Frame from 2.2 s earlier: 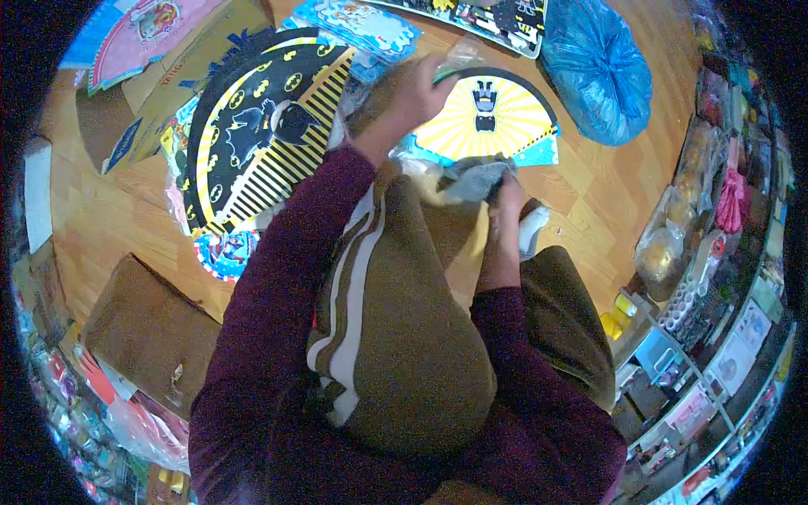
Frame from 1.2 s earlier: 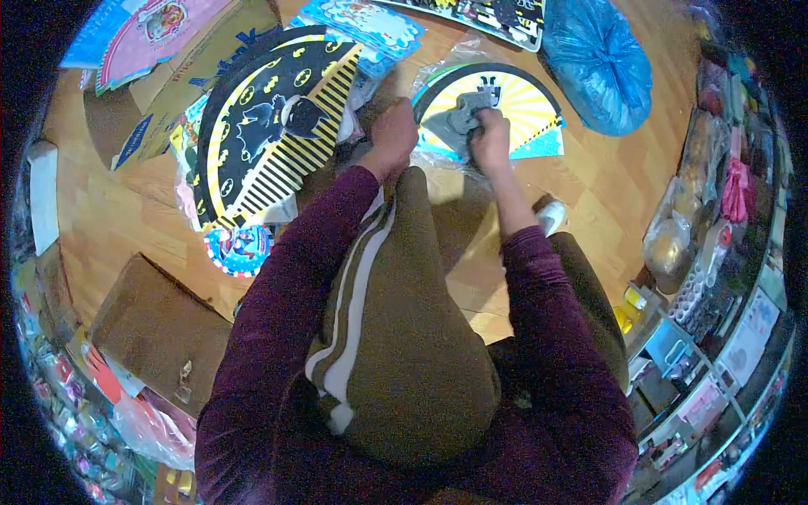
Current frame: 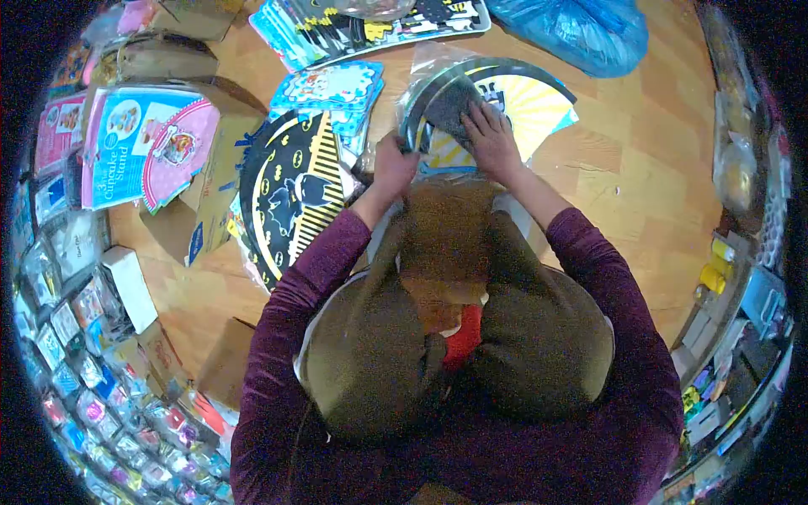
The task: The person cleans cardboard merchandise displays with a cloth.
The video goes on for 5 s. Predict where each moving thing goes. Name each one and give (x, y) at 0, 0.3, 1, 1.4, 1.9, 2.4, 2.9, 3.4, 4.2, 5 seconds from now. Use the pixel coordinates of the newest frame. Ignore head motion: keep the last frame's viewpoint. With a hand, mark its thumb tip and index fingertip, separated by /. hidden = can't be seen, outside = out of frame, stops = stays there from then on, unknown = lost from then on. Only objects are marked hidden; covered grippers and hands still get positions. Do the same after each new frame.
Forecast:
grey cleaning cloth: (452, 107) (452, 106) (420, 122) (421, 123) (441, 102) (434, 115) (445, 120) (423, 113) (679, 123) (545, 83)
yellow sunburst Batman cardboard sheet: (502, 111) (497, 110) (492, 114) (492, 112) (512, 104) (503, 108) (503, 108) (494, 114) (469, 64) (463, 119)
left hand: (416, 152)/(398, 139) (421, 157)/(408, 143) (432, 154)/(425, 146) (431, 156)/(426, 146) (420, 162)/(415, 169) (432, 156)/(429, 153) (441, 152)/(431, 147) (430, 155)/(428, 147) (397, 143)/(399, 133) (403, 179)/(409, 168)
right hand: (474, 142)/(465, 117) (470, 140)/(464, 115) (446, 154)/(430, 127) (447, 153)/(431, 130) (462, 138)/(452, 114) (460, 142)/(449, 119) (469, 125)/(464, 114) (452, 143)/(441, 121) (682, 124)/(687, 115) (558, 100)/(556, 85)

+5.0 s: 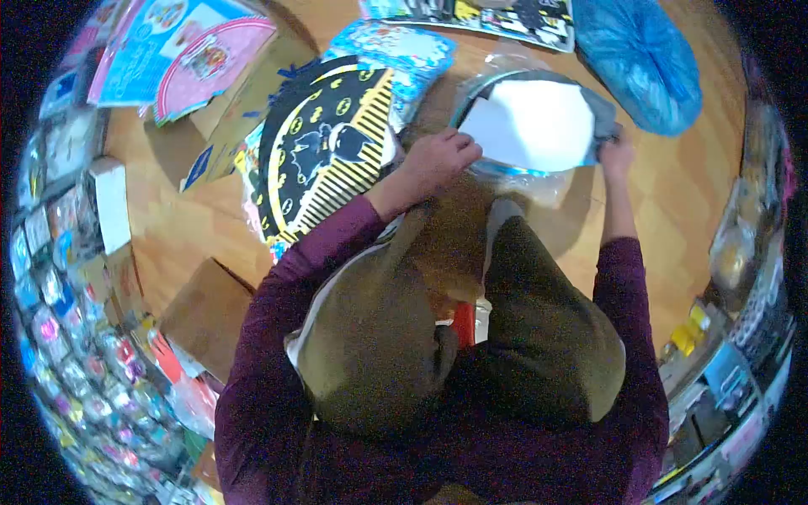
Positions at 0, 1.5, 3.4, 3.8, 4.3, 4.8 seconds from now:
grey cleaning cloth: (603, 120) (559, 111) (455, 123) (603, 112) (676, 177) (472, 131)
yellow sunburst Batman cardboard sheet: (530, 125) (327, 149) stops
yellow sunburst Batman cardboard sheet: (546, 135) (546, 135) (531, 122) (535, 131) hidden hidden
yellow sunburst Batman cardboard sheet: hidden hidden hidden hidden (549, 97) (532, 112)
left hand: (455, 161)/(467, 153) (468, 153)/(448, 140) (453, 140)/(451, 135) (461, 151)/(458, 147) (477, 160)/(488, 152) (455, 178)/(462, 173)
right hand: (611, 139)/(613, 125) (551, 148)/(559, 123) (488, 157)/(473, 137) (593, 142)/(599, 123) (682, 183)/(687, 175) (504, 154)/(491, 134)

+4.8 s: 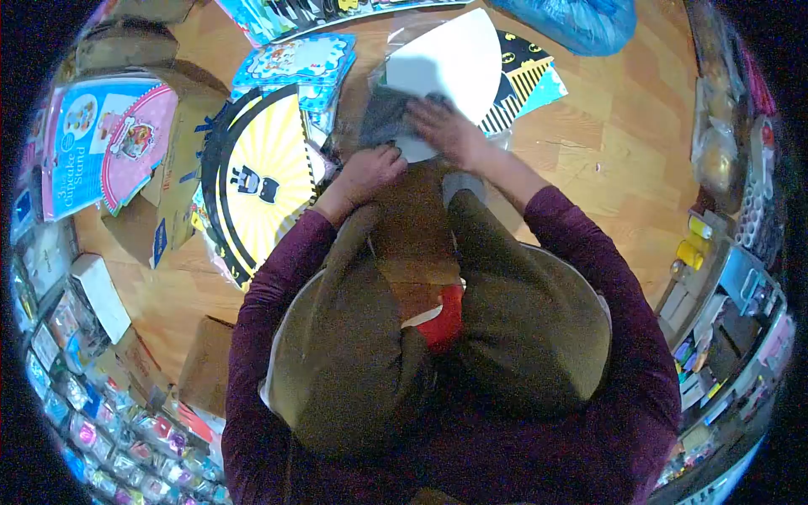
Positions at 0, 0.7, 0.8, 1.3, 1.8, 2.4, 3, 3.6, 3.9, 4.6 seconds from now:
grey cleaning cloth: (394, 117) (510, 43) (519, 48) (614, 66) (405, 82) (558, 54) (455, 67) (548, 74) (552, 77) (559, 82)
yellow sunburst Batman cardboard sheet: hidden hidden hidden (475, 61) (459, 116) (486, 121) stops
yellow sunburst Batman cardboard sheet: (448, 76) (445, 84) (445, 83) (439, 68) (433, 54) (448, 77) (442, 109) (271, 173) (257, 196) (252, 201)
left hand: (391, 170)/(396, 163) (398, 154)/(401, 138) (397, 155)/(399, 140) (358, 98)/(351, 90) (367, 123)/(363, 124) (364, 119)/(361, 121) (378, 147)/(375, 138) (239, 256)/(233, 247) (216, 245)/(183, 254) (412, 123)/(402, 99)
right hand: (435, 129)/(414, 114) (524, 72)/(525, 62) (529, 70)/(532, 63) (628, 75)/(629, 63) (446, 116)/(437, 96) (573, 63)/(584, 41) (482, 109)/(470, 81) (557, 90)/(555, 78) (564, 91)/(560, 81) (569, 98)/(567, 87)

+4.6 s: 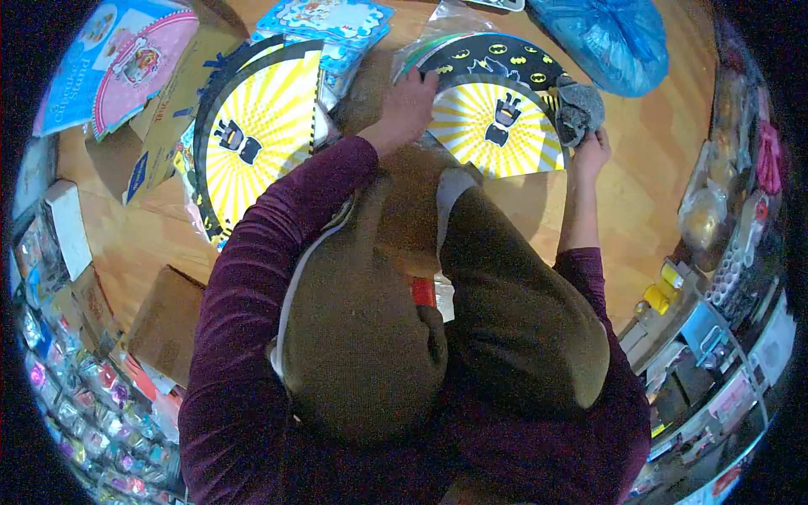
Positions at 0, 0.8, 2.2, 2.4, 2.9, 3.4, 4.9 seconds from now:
grey cleaning cloth: (579, 110) (715, 177) (523, 52) (457, 68) (573, 100) (435, 29) (537, 92)
yellow sunburst Batman cardboard sheet: (499, 128) (514, 155) (463, 98) (458, 103) (290, 36) (331, 81) (232, 150)
left hand: (429, 110)/(426, 84) (459, 160)/(465, 152) (400, 148)/(399, 143) (401, 147)/(402, 142) (187, 158)/(182, 169) (251, 164)/(247, 169) (197, 184)/(162, 179)
right hand: (586, 127)/(586, 117) (719, 207)/(721, 197) (527, 91)/(526, 63) (484, 99)/(472, 77) (585, 121)/(586, 113) (477, 62)/(472, 22) (557, 122)/(561, 109)

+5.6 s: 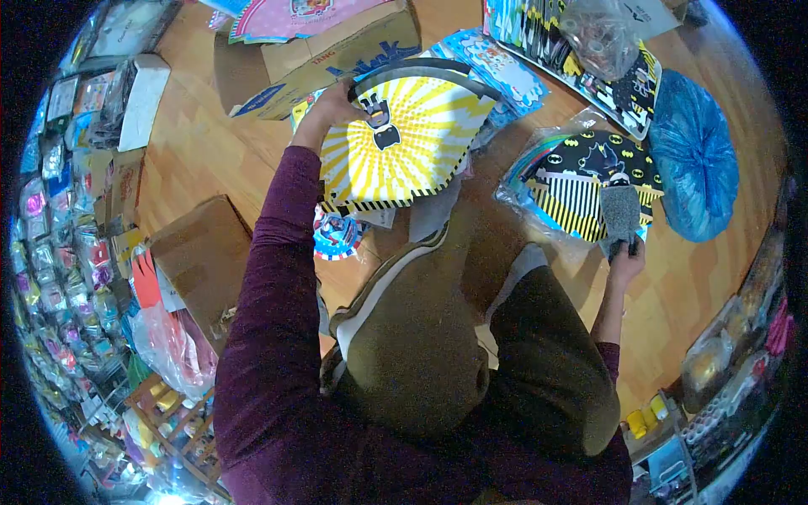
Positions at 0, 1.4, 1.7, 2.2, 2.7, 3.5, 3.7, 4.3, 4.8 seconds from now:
yellow sunburst Batman cardboard sheet: (389, 134) (453, 189) (458, 186) (500, 93) (579, 172) (552, 214) (542, 212) (627, 212) (605, 203)
stack of black and yellow Batman cardboard sheets: (396, 136) (453, 189) (454, 186) (492, 109) (567, 176) (548, 213) (541, 212) (622, 213) (601, 205)
left hand: (366, 116)/(356, 87) (422, 175)/(426, 144) (413, 168)/(420, 140) (402, 86)/(400, 54) (527, 138)/(535, 118) (537, 201)/(540, 212) (520, 189)/(528, 201) (547, 181)/(550, 187) (550, 172)/(550, 171)
right hand: (623, 243)/(633, 233) (621, 243)/(631, 232) (621, 243)/(631, 232) (636, 215)/(634, 202) (626, 193)/(632, 174) (574, 217)/(599, 194) (559, 221)/(577, 197) (651, 228)/(667, 203) (629, 219)/(639, 196)

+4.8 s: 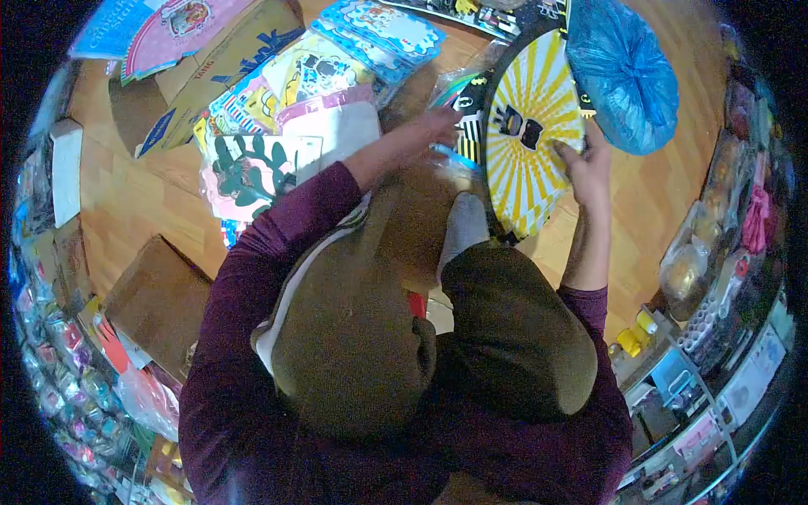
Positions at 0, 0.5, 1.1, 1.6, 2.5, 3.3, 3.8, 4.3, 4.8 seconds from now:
grey cleaning cloth: hidden hidden hidden hidden (608, 165) (582, 174) (580, 167) (543, 163) (522, 138)
yellow sunburst Batman cardboard sheet: (526, 133) (518, 104) (554, 92) (538, 94) (496, 113) (505, 136) (508, 121) (467, 105) (158, 12)
stack of black and yellow Batman cardboard sheets: (524, 136) (513, 118) (538, 108) (519, 107) (496, 116) (505, 136) (508, 121) (467, 105) (158, 12)
left hand: (456, 115)/(461, 114) (465, 80)/(470, 78) (458, 87)/(469, 74) (442, 97)/(457, 73) (430, 97)/(431, 76) (428, 92)/(437, 75) (421, 109)/(422, 82) (366, 112)/(371, 89) (98, 84)/(95, 68)
right hand: (558, 144)/(565, 117) (568, 112)/(570, 83) (588, 132)/(594, 110) (578, 136)/(584, 109) (653, 132)/(607, 97) (576, 122)/(583, 102) (579, 119)/(583, 100) (552, 111)/(557, 98) (560, 131)/(548, 124)

